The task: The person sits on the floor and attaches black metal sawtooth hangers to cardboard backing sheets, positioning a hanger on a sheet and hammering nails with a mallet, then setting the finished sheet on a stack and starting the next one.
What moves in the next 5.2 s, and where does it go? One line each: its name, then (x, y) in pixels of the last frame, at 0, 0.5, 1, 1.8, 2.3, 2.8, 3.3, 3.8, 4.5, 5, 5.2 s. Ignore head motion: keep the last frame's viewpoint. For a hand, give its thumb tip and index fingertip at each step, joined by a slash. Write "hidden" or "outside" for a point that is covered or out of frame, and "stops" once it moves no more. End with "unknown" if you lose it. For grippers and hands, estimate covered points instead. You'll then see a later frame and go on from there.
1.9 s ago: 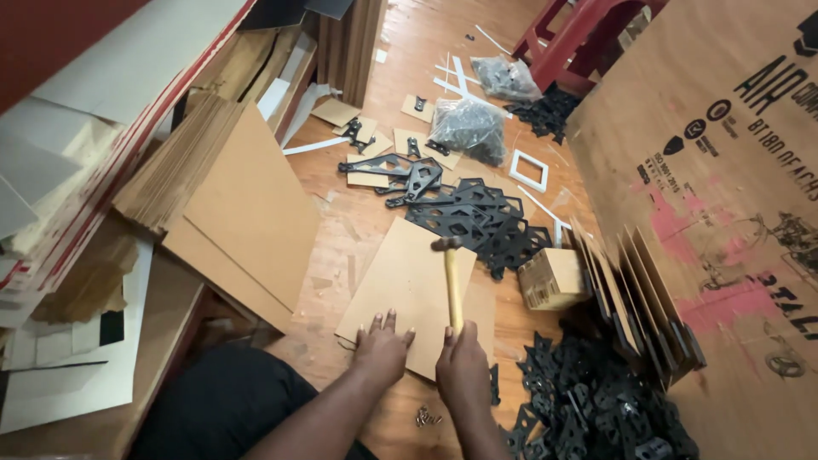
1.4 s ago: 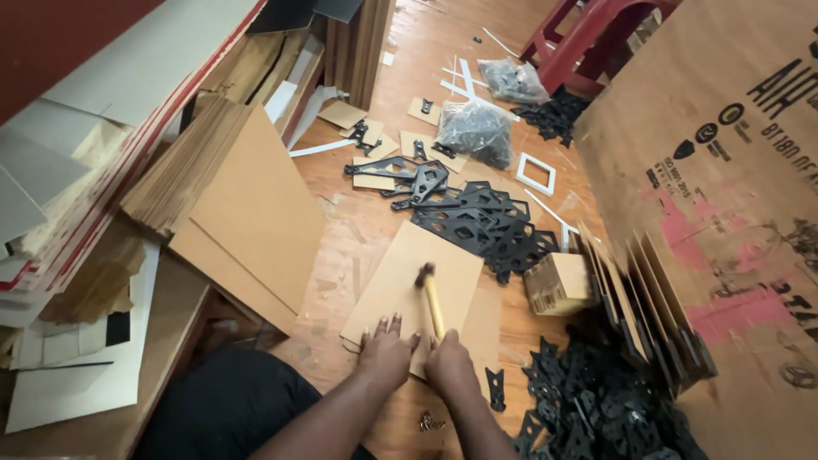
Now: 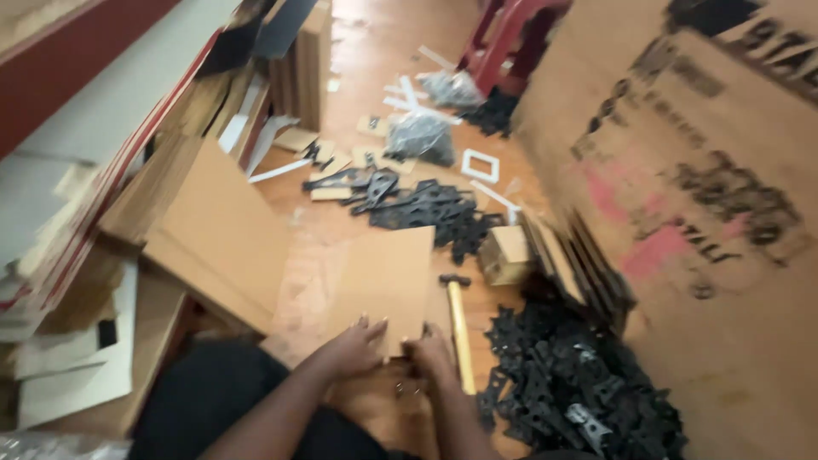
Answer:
brown cardboard backing sheet: (390, 291) (567, 165) (602, 258) hidden hidden hidden hidden hidden hidden hidden hidden
brown cardboard backing sheet: (224, 227) (224, 227) (224, 227) (234, 215) (314, 203) (399, 289) (387, 299) (380, 287) (369, 259) (358, 260) (358, 260)
black tie-shaped hanger with diamond cutouts: hidden hidden hidden hidden hidden hidden hidden (467, 241) (468, 211) (467, 209) (424, 276)
left hand: (383, 361)/(386, 318) (360, 336)/(358, 308) (358, 350)/(361, 327) (187, 191)/(163, 161) (254, 172)/(245, 162) (322, 267)/(328, 270) (322, 277)/(311, 278) (326, 280)/(311, 274) (372, 305)/(374, 281) (386, 282)/(381, 263) (394, 270)/(389, 249)
right hand: (405, 337)/(409, 328) (614, 260)/(624, 238) (635, 278)/(637, 267) (539, 256)/(531, 257) (513, 274)/(506, 276) (457, 302)/(470, 297) (439, 316)/(454, 311) (427, 325)/(436, 310) (457, 242)/(462, 226) (491, 198)/(490, 188) (448, 223)/(440, 217)

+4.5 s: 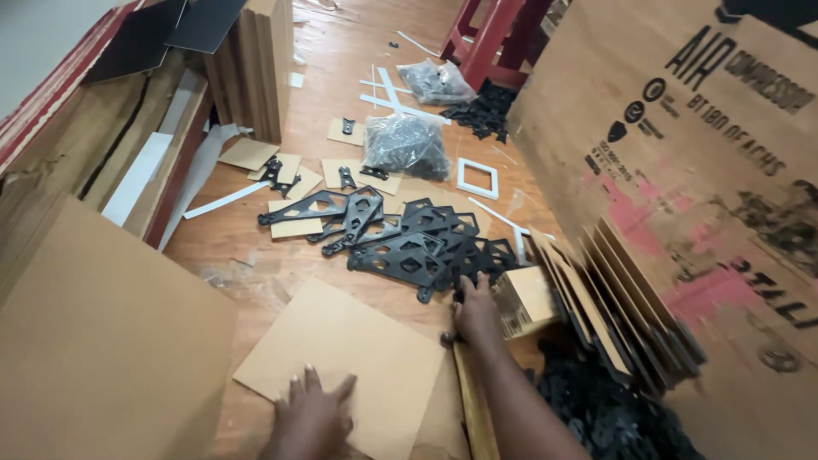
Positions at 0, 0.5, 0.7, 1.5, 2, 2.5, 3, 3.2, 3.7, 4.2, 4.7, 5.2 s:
brown cardboard backing sheet: (343, 364) (326, 392) (326, 392) (326, 392) (326, 392) (326, 392) (326, 392) (326, 392) (334, 376) (379, 389) (366, 373) (357, 368)
black tie-shaped hanger with diamond cutouts: (473, 264) (491, 299) (429, 404) (375, 454) outside outside outside outside (415, 402) (386, 426) (366, 416) (363, 409)
left hand: (349, 424)/(351, 378) (369, 396)/(361, 360) (383, 402)/(372, 356) (361, 379)/(362, 366) (361, 391)/(369, 380) (365, 393)/(373, 391) (367, 397)/(372, 397) (368, 397)/(371, 398) (358, 437)/(344, 372) (347, 446)/(354, 372) (351, 439)/(330, 367) (348, 428)/(339, 407)
right hand: (458, 303)/(464, 279) (522, 277)/(520, 260) (458, 310)/(445, 298) (392, 448)/(383, 441) (373, 432)/(371, 429) (372, 419)/(374, 406) (370, 425)/(374, 411) (374, 424)/(379, 408) (416, 417)/(424, 408) (395, 425)/(397, 411) (388, 431)/(404, 430) (394, 433)/(406, 425)

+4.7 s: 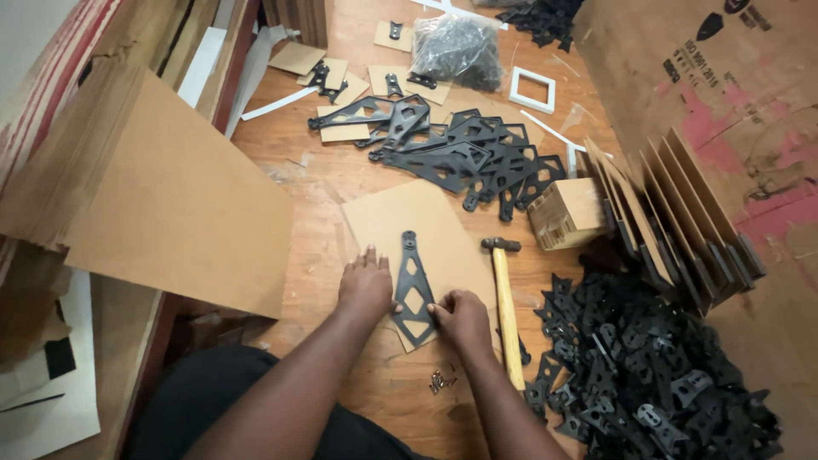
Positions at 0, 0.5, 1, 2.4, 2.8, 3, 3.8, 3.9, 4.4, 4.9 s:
left hand: (398, 310)/(382, 251) (397, 302)/(389, 285) (397, 307)/(393, 287) (397, 324)/(402, 262) (397, 321)/(403, 258) (402, 301)/(419, 274) (417, 288)/(415, 290) (410, 292)/(414, 292) (407, 297)/(418, 279) (411, 304)/(421, 283)
right hand: (430, 309)/(445, 311) (435, 314)/(446, 309) (434, 325)/(447, 311) (431, 331)/(446, 311) (432, 331)/(446, 310) (429, 330)/(444, 309) (429, 330)/(444, 310) (429, 330)/(444, 310) (449, 327)/(456, 318) (453, 370)/(458, 366)

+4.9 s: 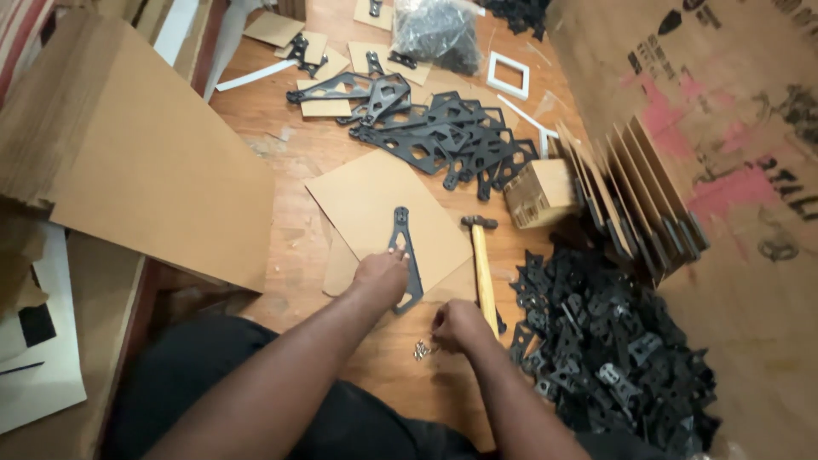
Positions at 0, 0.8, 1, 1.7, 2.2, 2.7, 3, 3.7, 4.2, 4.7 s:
hammer with yellow wooden handle: (484, 277) (484, 277) (484, 277) (484, 277) (484, 277) (481, 246) (439, 222) (456, 193) (414, 224) (454, 247)
right hand: (436, 335)/(439, 330) (406, 198)/(408, 200) (400, 200)/(402, 203) (399, 200)/(402, 203) (408, 197)/(411, 198) (476, 271)/(489, 277) (445, 247)/(446, 253) (447, 227)/(449, 237) (431, 245)/(439, 250) (460, 283)/(466, 275)

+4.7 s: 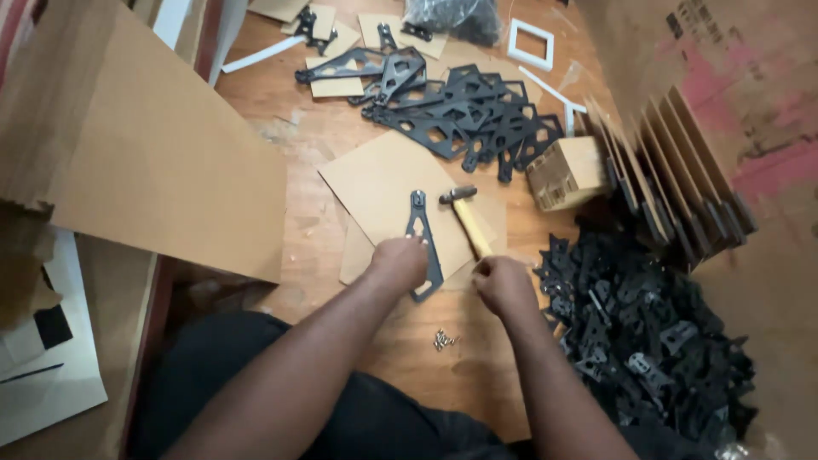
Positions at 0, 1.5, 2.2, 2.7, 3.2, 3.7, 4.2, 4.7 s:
hammer with yellow wooden handle: (474, 236) (465, 188) (465, 188) (461, 215) (461, 201) (443, 217) (494, 217) (533, 278)
black tie-shaped hanger with diamond cutouts: (422, 247) (418, 243) (416, 243) (417, 244) (416, 246) (416, 248) (419, 246) (404, 248)
left hand: (416, 259)/(421, 249) (394, 246)/(397, 244) (393, 249)/(395, 245) (393, 245)/(395, 243) (394, 245)/(395, 245) (399, 254)/(397, 249) (400, 256)/(396, 247) (374, 304)/(368, 283)
right hand: (479, 273)/(485, 265) (416, 194)/(422, 190) (412, 193)/(417, 188) (450, 218)/(464, 198) (462, 218)/(467, 216) (455, 230)/(458, 228) (492, 233)/(497, 229) (472, 240)/(484, 228)

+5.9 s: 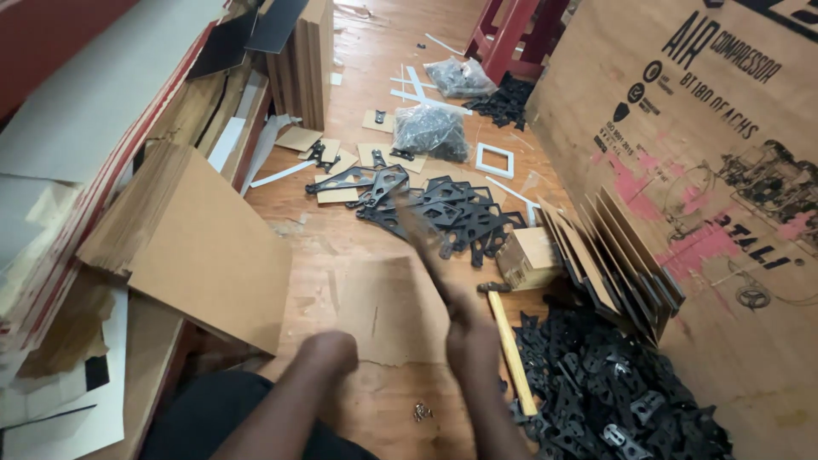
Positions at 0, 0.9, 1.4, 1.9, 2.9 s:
hammer with yellow wooden handle: (510, 348) (461, 273) (438, 285) (412, 301) (478, 338)
brown cardboard backing sheet: (422, 249) (383, 299) stops
left hand: (338, 350)/(340, 339) (377, 343)/(373, 335) (379, 343)/(378, 332) (375, 348)/(379, 328) (370, 350)/(376, 336)
right hand: (455, 308)/(451, 294) (458, 308)/(465, 319) (425, 325)/(432, 337) (412, 327)/(422, 330) (443, 339)/(453, 327)

